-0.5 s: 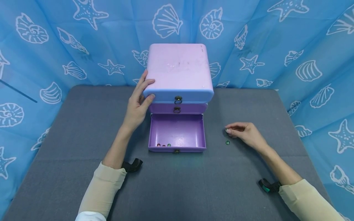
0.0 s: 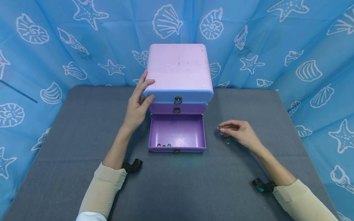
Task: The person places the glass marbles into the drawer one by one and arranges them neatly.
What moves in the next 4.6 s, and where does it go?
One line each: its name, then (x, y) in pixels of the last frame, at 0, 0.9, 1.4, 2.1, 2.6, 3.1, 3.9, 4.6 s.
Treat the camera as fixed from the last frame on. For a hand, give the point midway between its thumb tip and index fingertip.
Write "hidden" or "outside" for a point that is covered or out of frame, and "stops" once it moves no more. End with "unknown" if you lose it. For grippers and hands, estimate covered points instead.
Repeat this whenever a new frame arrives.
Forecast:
clear amber glass marble: (221, 130) (203, 124) (192, 123) (178, 124) (170, 127) (169, 128) (168, 129) (161, 145)
right hand: (224, 128) (207, 124) (195, 123) (181, 124) (174, 126) stops

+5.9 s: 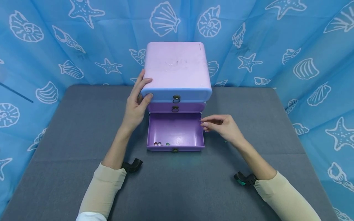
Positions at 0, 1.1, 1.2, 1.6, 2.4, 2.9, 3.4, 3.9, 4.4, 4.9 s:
green glass marble: (226, 141) (226, 141) (226, 141) (227, 141) (225, 142) (222, 141) (217, 138) (208, 130) (194, 125) (183, 123)
right hand: (206, 123) (227, 132) (228, 133) (229, 137) (228, 141) (227, 141) (221, 136) (211, 129) (198, 125) (186, 124)

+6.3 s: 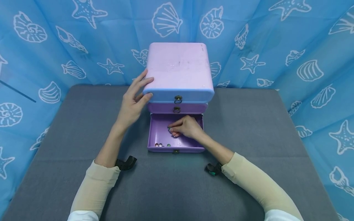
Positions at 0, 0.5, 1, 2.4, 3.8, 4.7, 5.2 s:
green glass marble: (169, 130) (170, 130) (165, 144) stops
right hand: (173, 129) (174, 129) (175, 128) (187, 146) (185, 158) (177, 159) (175, 154)

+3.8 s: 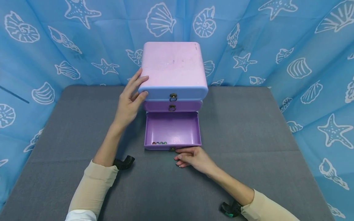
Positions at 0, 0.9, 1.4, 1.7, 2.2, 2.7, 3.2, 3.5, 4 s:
clear amber glass marble: (158, 143) (158, 143) (156, 140) (156, 140) (159, 133) hidden hidden hidden hidden
green glass marble: (161, 143) (161, 143) (160, 140) (161, 140) (163, 132) (160, 125) hidden hidden hidden
purple plastic drawer with ring pull: (173, 132) (172, 132) (172, 130) (172, 129) (173, 124) (172, 121) (172, 120) stops
right hand: (181, 155) (174, 156) (171, 151) (172, 150) (174, 142) (172, 138) (172, 132) (172, 130) (173, 126)

